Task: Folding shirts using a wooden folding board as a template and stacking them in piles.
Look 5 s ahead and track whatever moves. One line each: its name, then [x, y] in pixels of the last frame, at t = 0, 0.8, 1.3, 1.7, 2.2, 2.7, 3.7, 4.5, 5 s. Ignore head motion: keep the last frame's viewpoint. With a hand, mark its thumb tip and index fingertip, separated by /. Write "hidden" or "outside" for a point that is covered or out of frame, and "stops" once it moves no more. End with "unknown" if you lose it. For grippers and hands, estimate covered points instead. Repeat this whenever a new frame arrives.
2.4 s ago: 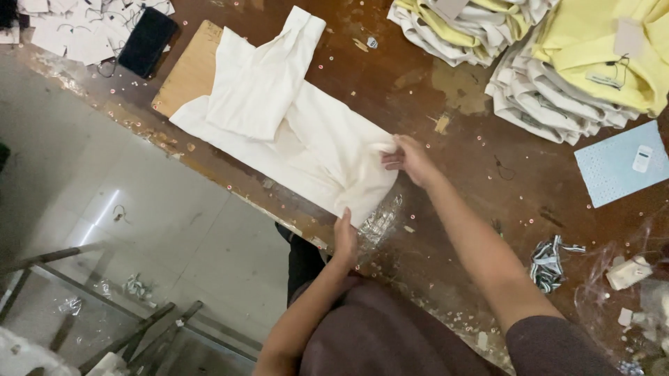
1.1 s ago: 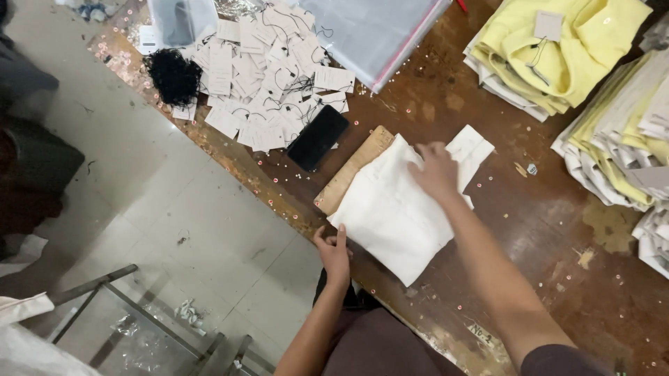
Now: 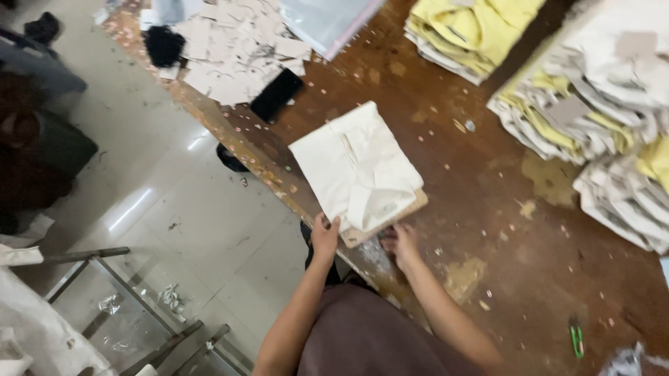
white collared shirt: [355, 169] [354, 154] [324, 107] [327, 101] [328, 102] [329, 107] [329, 107] [331, 114] [324, 132]
wooden folding board: [389, 217] [498, 218] [496, 226] stops
paper hang tag with black string: hidden hidden hidden [262, 10] outside [297, 81] [394, 191] [341, 210] [366, 216]
left hand: [336, 215]/[323, 213] [324, 196]/[321, 200] [263, 73]/[262, 79] [272, 23]/[265, 6] outside [297, 71]/[298, 69] [282, 73]/[280, 59] [328, 169]/[327, 163] [330, 185]/[340, 178]
right hand: [393, 226]/[396, 226] [427, 193]/[454, 179] [295, 111]/[315, 96] [297, 98]/[318, 89] [301, 100]/[319, 89] [293, 101]/[312, 88] [406, 174]/[398, 182] [345, 184]/[344, 186] [342, 195]/[339, 195]

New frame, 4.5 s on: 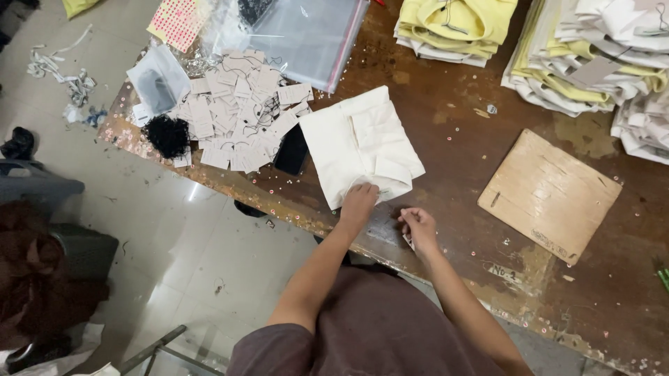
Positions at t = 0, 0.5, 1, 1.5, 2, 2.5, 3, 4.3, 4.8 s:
white collared shirt: [361, 146] [368, 171] [368, 170] [370, 168] [370, 170] [370, 168] [370, 166] outside outside
paper hang tag with black string: [409, 239] [429, 234] [404, 240] [404, 240] [403, 240] [395, 236] [395, 237] [457, 10] outside
left hand: [376, 200]/[373, 195] [394, 221]/[402, 212] [388, 204]/[390, 203] [389, 209]/[388, 194] [396, 223]/[406, 209] [396, 218]/[399, 206] [374, 213]/[376, 197] [448, 8]/outside [430, 25]/[418, 15]
right hand: [404, 213]/[402, 214] [398, 221]/[394, 220] [398, 228]/[399, 216] [407, 240]/[406, 232] [401, 224]/[402, 221] [397, 223]/[395, 219] [400, 245]/[402, 236] outside [498, 60]/[506, 57]

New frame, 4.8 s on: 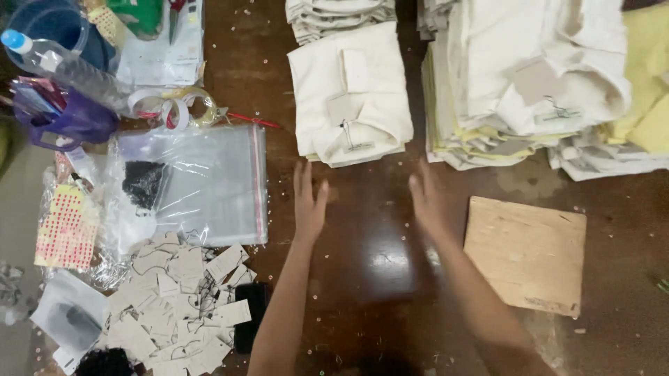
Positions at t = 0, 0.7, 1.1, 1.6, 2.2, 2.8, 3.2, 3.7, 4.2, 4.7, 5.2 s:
wooden folding board: [525, 255] [525, 255] [525, 255] [525, 255] [525, 255] [525, 255] [525, 255] [525, 255] [525, 255] [556, 215] [570, 218]
yellow collared shirt: hidden outside outside outside outside outside outside [414, 291] [425, 303] [436, 279] [448, 286]
left hand: [327, 185]/[311, 166] outside outside outside outside outside outside [296, 364]/[288, 348] [351, 277]/[351, 256] [407, 258]/[408, 239] [484, 283]/[484, 257]
right hand: [412, 180]/[418, 163] outside outside outside outside outside [599, 321]/[596, 309] [387, 318]/[390, 294] [472, 285]/[485, 267] [580, 259]/[574, 259] [623, 247]/[623, 241]

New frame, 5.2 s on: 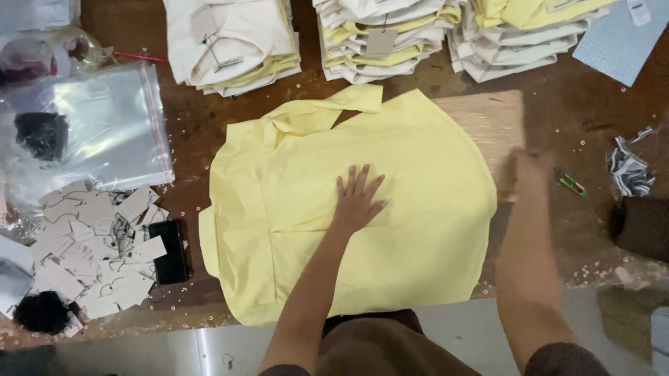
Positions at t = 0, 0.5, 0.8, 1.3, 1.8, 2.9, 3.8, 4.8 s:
wooden folding board: [489, 134] [506, 171] [287, 227] [249, 234] [212, 234] stops
yellow collared shirt: [350, 209] [332, 225] [332, 225] [332, 225] [353, 218] [342, 208] [339, 193] [344, 218]
left hand: [384, 202]/[381, 176] [250, 305]/[237, 289] [173, 317]/[182, 297] [199, 296]/[184, 280] [276, 333]/[264, 316] [226, 319]/[212, 312] [251, 267]/[244, 259] [239, 247]/[240, 239]
right hand: [532, 154]/[533, 148] [560, 272]/[564, 254] [332, 246]/[338, 241] [293, 295]/[295, 274] [432, 317]/[423, 310] [409, 270]/[431, 263] [416, 220]/[430, 208] [430, 229]/[429, 216]

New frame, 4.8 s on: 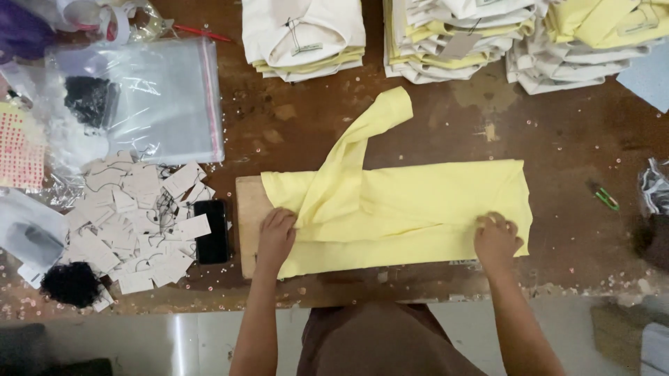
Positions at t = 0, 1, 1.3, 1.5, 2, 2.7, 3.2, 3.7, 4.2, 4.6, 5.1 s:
wooden folding board: [254, 222] [254, 222] [254, 222] [254, 222] [254, 222] [254, 222] [254, 222] [254, 222] [254, 222] [240, 214] [398, 267]
yellow collared shirt: [397, 214] [387, 245] [383, 225] [385, 225] [400, 219] [401, 214] [380, 216] [348, 217] [311, 223] [302, 227] [338, 251]
left hand: [293, 232]/[295, 225] [315, 244]/[329, 244] [307, 253]/[300, 237] [302, 254]/[286, 232] [387, 244]/[383, 223] [521, 266]/[523, 242] [458, 260]/[452, 258] [429, 268]/[421, 254] [272, 267]/[273, 267] [258, 268]/[259, 269] [357, 312]/[355, 307]
right hand: [481, 231]/[480, 219] [402, 310]/[384, 298] [325, 180]/[315, 157] [313, 201]/[311, 180] [447, 199]/[447, 177] [503, 184]/[498, 178] [500, 220]/[480, 214] [414, 218]/[409, 217] [265, 203]/[256, 196] [308, 194]/[312, 177] [377, 220]/[365, 218]

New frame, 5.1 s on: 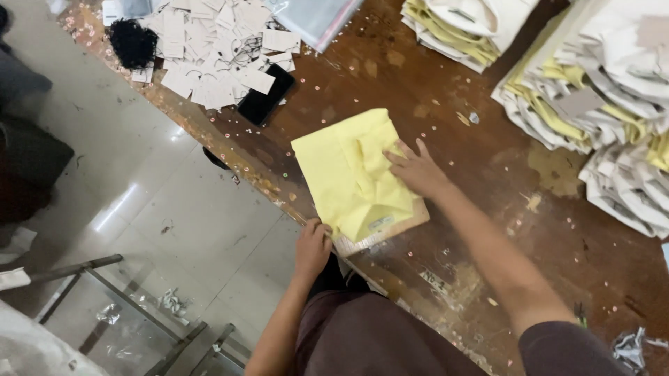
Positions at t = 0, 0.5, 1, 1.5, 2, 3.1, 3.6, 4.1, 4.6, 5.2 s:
wooden folding board: [387, 228] [400, 217] [510, 228] stops
yellow collared shirt: [353, 175] [367, 173] [364, 168] [327, 113] [328, 103] [331, 110] [331, 106] [333, 121] [334, 120] [336, 127]
paper hang tag with black string: hidden hidden hidden hidden [277, 21] [270, 15] [309, 140] [329, 177] [326, 185] hidden
left hand: [325, 237]/[327, 232] [342, 229]/[333, 225] [336, 216]/[332, 224] [280, 142]/[277, 143] [286, 40]/[287, 21] [277, 29]/[279, 24] [318, 145]/[319, 141] [346, 184]/[332, 183] [331, 192]/[334, 165] [328, 181]/[327, 178]
right hand: [401, 178]/[394, 169] [405, 233]/[406, 236] [514, 249]/[542, 250] [317, 137]/[334, 119] [316, 124]/[336, 112] [330, 129]/[348, 114] [332, 166]/[326, 171] [331, 194]/[335, 183] [392, 184]/[388, 190] [339, 191]/[338, 190]

